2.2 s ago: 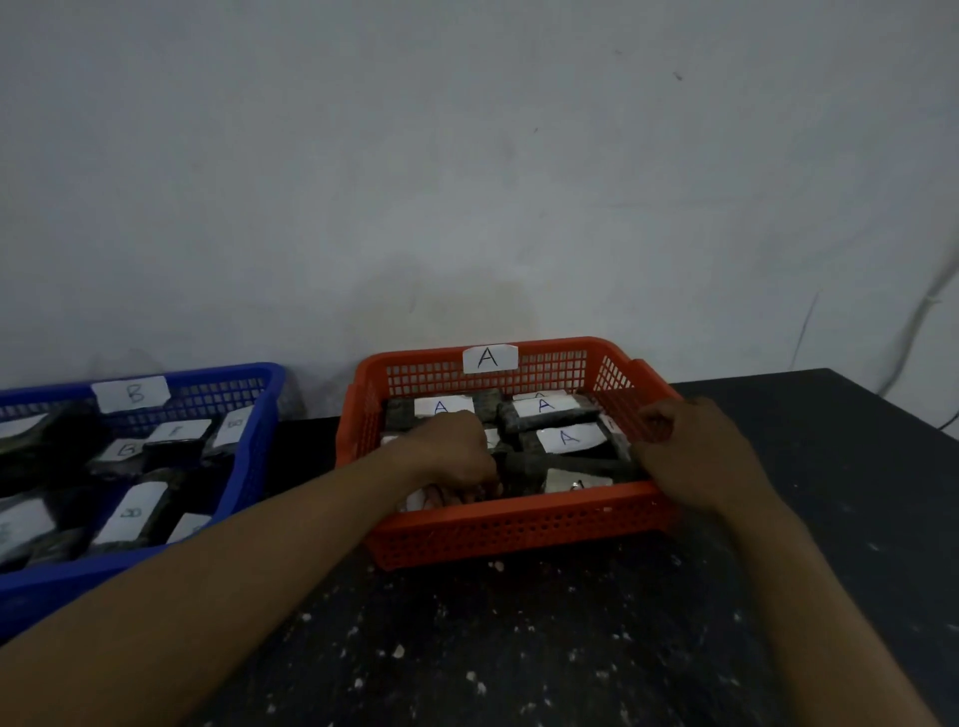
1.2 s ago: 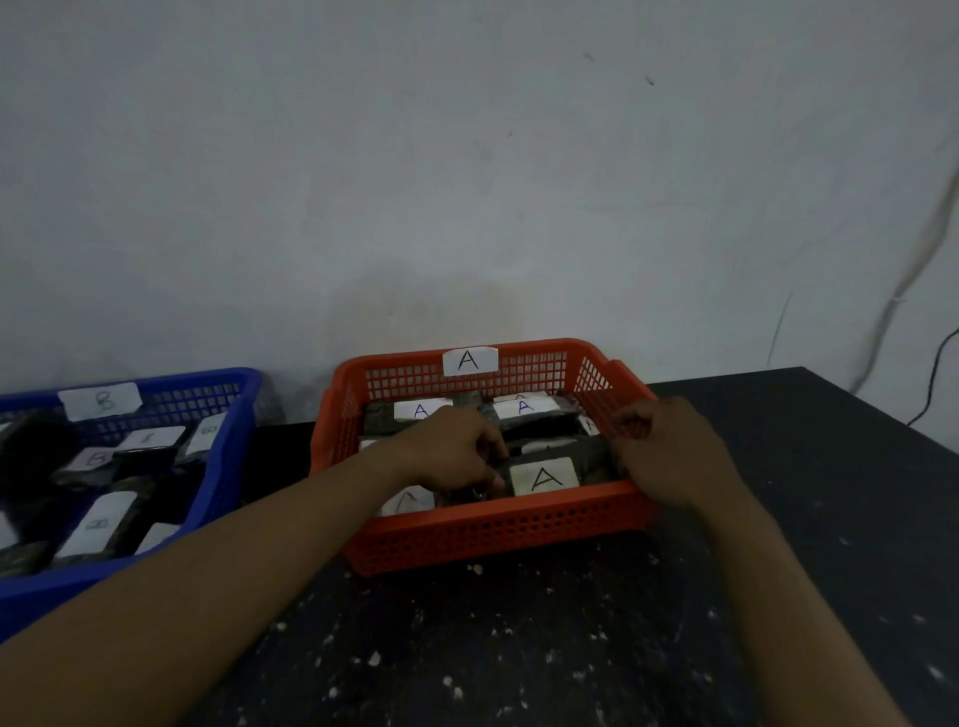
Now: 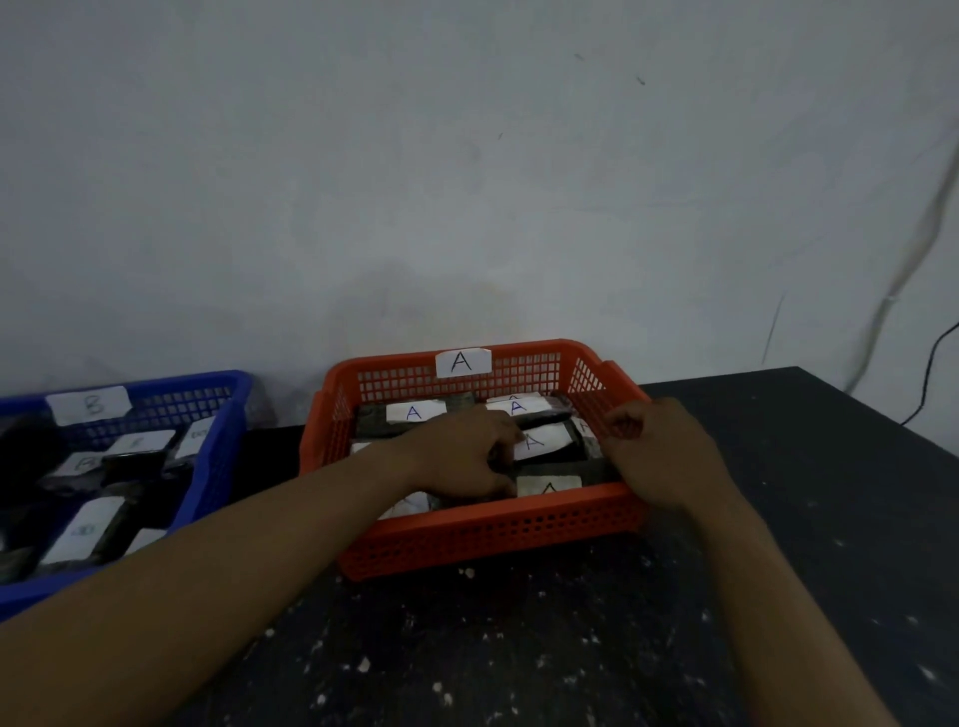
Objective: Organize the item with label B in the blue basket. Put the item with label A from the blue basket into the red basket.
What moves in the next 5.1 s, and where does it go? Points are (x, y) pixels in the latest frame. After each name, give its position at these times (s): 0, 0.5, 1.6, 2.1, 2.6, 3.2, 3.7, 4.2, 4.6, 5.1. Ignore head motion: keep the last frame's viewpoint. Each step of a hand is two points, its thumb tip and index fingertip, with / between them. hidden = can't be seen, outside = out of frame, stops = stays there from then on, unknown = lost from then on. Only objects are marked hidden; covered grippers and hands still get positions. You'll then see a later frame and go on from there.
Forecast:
long dark packet with B label: (87, 531) (87, 531) (87, 531) (87, 531) (98, 526) (83, 507) (112, 518) stops
medium dark packet with B label: hidden hidden hidden hidden hidden hidden hidden (196, 427) (199, 424) (192, 405)
left hand: (521, 482)/(508, 467) (509, 484)/(487, 472) (359, 445)/(369, 436) outside (129, 519)/(91, 496) (80, 516)/(104, 471) (193, 448)/(211, 427) (175, 455)/(158, 442) (185, 465)/(166, 461) (163, 398)/(181, 409)
right hand: (601, 434)/(600, 411) (596, 436)/(601, 409) (451, 427)/(470, 392) (136, 468)/(101, 407) (162, 490)/(202, 433) (174, 476)/(207, 412) (210, 457)/(244, 397) (200, 455)/(233, 409) (200, 455)/(234, 411) (209, 446)/(237, 410)

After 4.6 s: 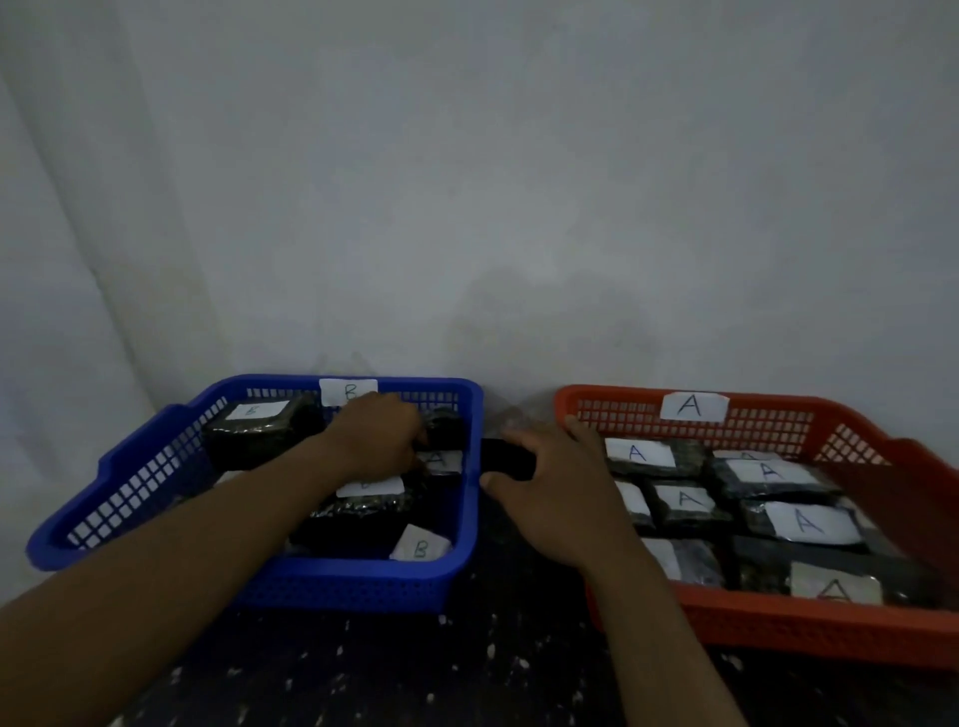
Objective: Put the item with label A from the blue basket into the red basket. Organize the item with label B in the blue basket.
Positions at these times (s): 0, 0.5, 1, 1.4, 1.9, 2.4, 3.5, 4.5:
long dark packet with cream A label: (827, 577) (827, 577) (827, 577) (827, 577) (789, 561) stops
small flat packet with A label: hidden hidden (680, 437) outside (954, 532) outside (765, 591) hidden
medium dark packet with B label: (441, 427) (446, 411) (450, 412) (454, 412) (454, 412) (454, 412) (454, 412) hidden
left hand: (428, 464)/(411, 457) (425, 400)/(437, 413) (644, 434)/(677, 416) (814, 560)/(826, 534) (791, 571)/(767, 543) (793, 560)/(818, 522) (643, 555)/(648, 533) (442, 453)/(452, 449)
right hand: (479, 468)/(496, 427) (489, 461)/(501, 426) (687, 409)/(668, 396) outside/(941, 464) (938, 525)/(906, 489) (945, 520)/(919, 487) (748, 570)/(737, 571) (530, 468)/(516, 436)

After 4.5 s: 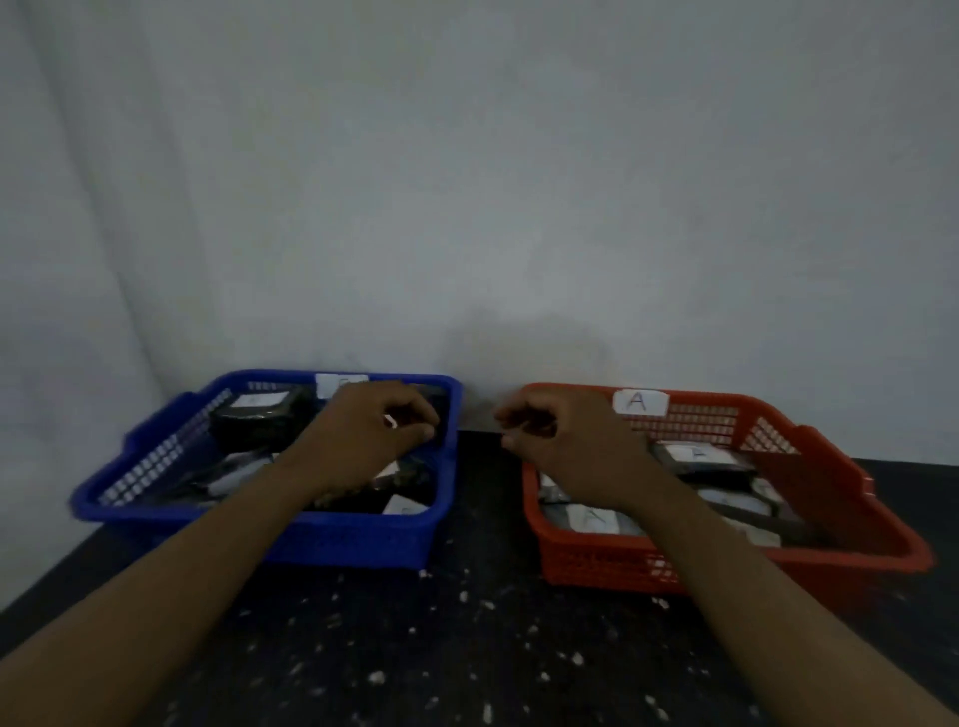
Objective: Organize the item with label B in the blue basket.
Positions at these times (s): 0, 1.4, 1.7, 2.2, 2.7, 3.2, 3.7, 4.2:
small square packet with B label: (405, 507) (405, 507) (405, 507) (405, 507) (405, 507) (405, 503) (430, 434) (429, 428)
medium dark packet with B label: hidden (408, 413) (392, 404) (340, 462) (358, 467) stops
left hand: (431, 429)/(439, 426) (382, 407)/(386, 395) (374, 388)/(368, 380) (366, 449)/(391, 441) (385, 443)/(396, 431) (401, 494)/(407, 487) (429, 425)/(427, 421) (428, 414)/(426, 404)
right hand: (501, 438)/(491, 414) (442, 422)/(452, 393) (442, 422)/(453, 396) (440, 421)/(448, 392) (442, 423)/(447, 395) (442, 423)/(455, 394) stops

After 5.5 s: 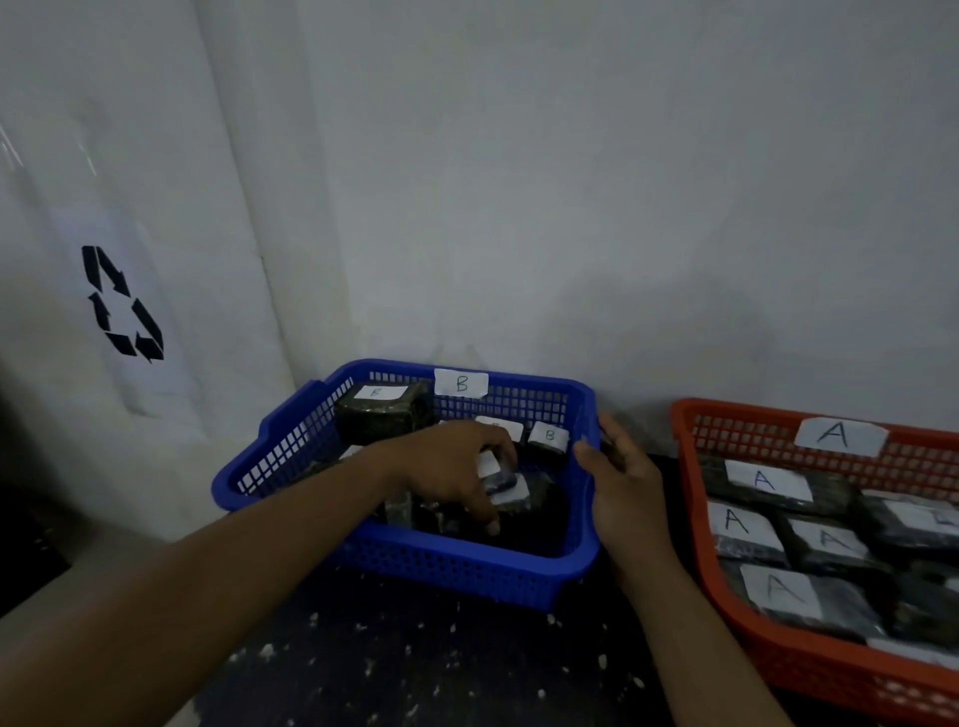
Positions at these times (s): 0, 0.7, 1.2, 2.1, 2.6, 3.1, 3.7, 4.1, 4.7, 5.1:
long dark packet with B label: (506, 496) (530, 454) (504, 466) stops
medium dark packet with B label: (489, 468) (506, 432) (509, 526) stops
grey wrapped packet with B label: hidden hidden hidden hidden (373, 457) (448, 496) (438, 499) stops
narrow olive packet with B label: (399, 510) (399, 510) (399, 510) (399, 510) (399, 510) (399, 510) (399, 510) (395, 500) (390, 486) (493, 533)
left hand: (505, 528)/(519, 471) (509, 474)/(532, 421) (541, 525)/(562, 453) (487, 477)/(474, 469) (373, 456)/(379, 433) (441, 480)/(463, 467) (440, 466)/(405, 458) (400, 512)/(389, 499) (375, 470)/(402, 453) (502, 521)/(517, 500)

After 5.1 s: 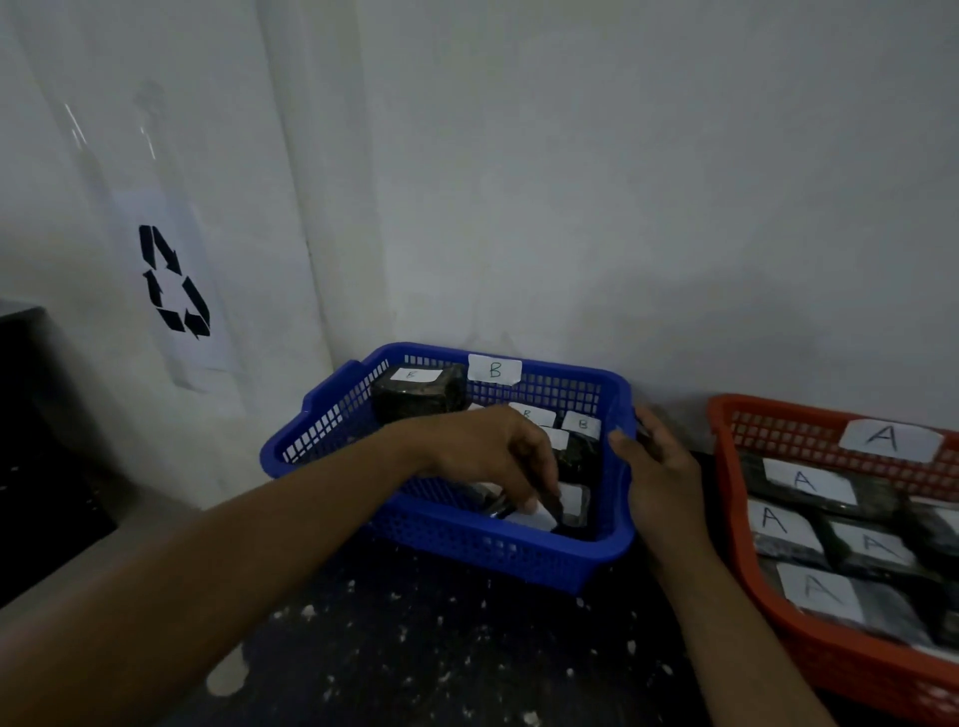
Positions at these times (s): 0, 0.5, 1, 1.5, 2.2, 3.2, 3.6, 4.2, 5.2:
narrow olive packet with B label: (527, 514) (547, 528) stops
small dark packet with B label: hidden hidden hidden (360, 449) (412, 442) (401, 444) (415, 464) (481, 511) (479, 507)
left hand: (536, 504)/(551, 485) (548, 516)/(564, 509) (400, 441)/(382, 431) (363, 419)/(363, 416) (440, 435)/(465, 408) (413, 422)/(413, 424) (421, 442)/(405, 445) (468, 497)/(456, 511) (382, 436)/(398, 450)

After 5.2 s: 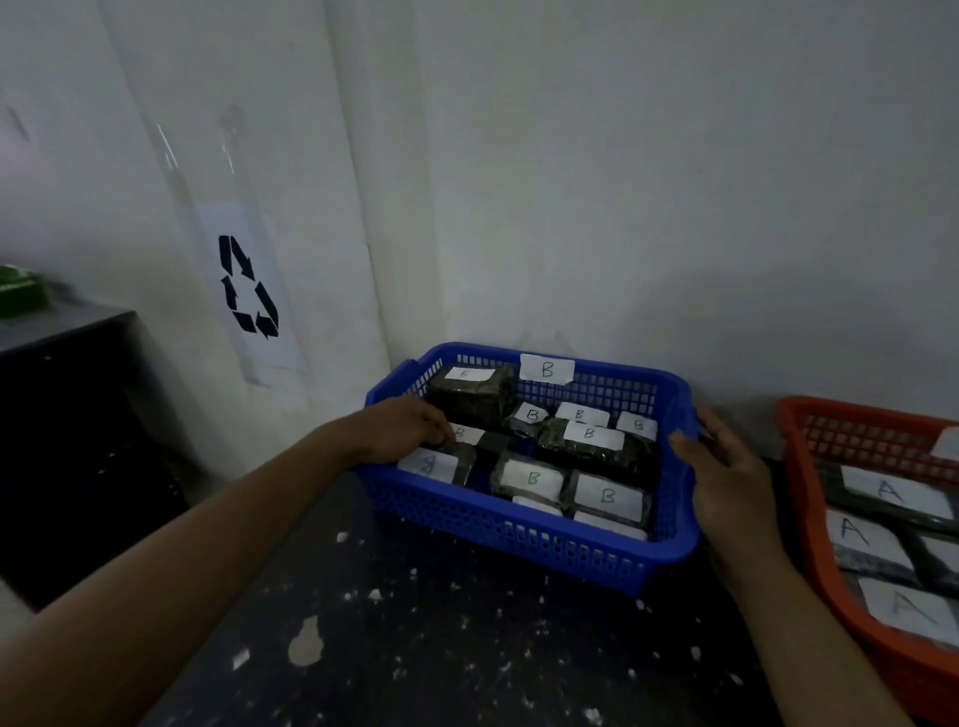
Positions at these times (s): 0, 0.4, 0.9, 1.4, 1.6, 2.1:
wide olive packet with B label: (435, 465) (430, 468) (437, 446) (442, 426) (445, 459) (457, 472)
left hand: (441, 432)/(457, 446) (429, 444)/(461, 442) (440, 418)/(463, 404) (423, 409)/(421, 396) (431, 430)/(449, 433) (461, 472)/(456, 458)

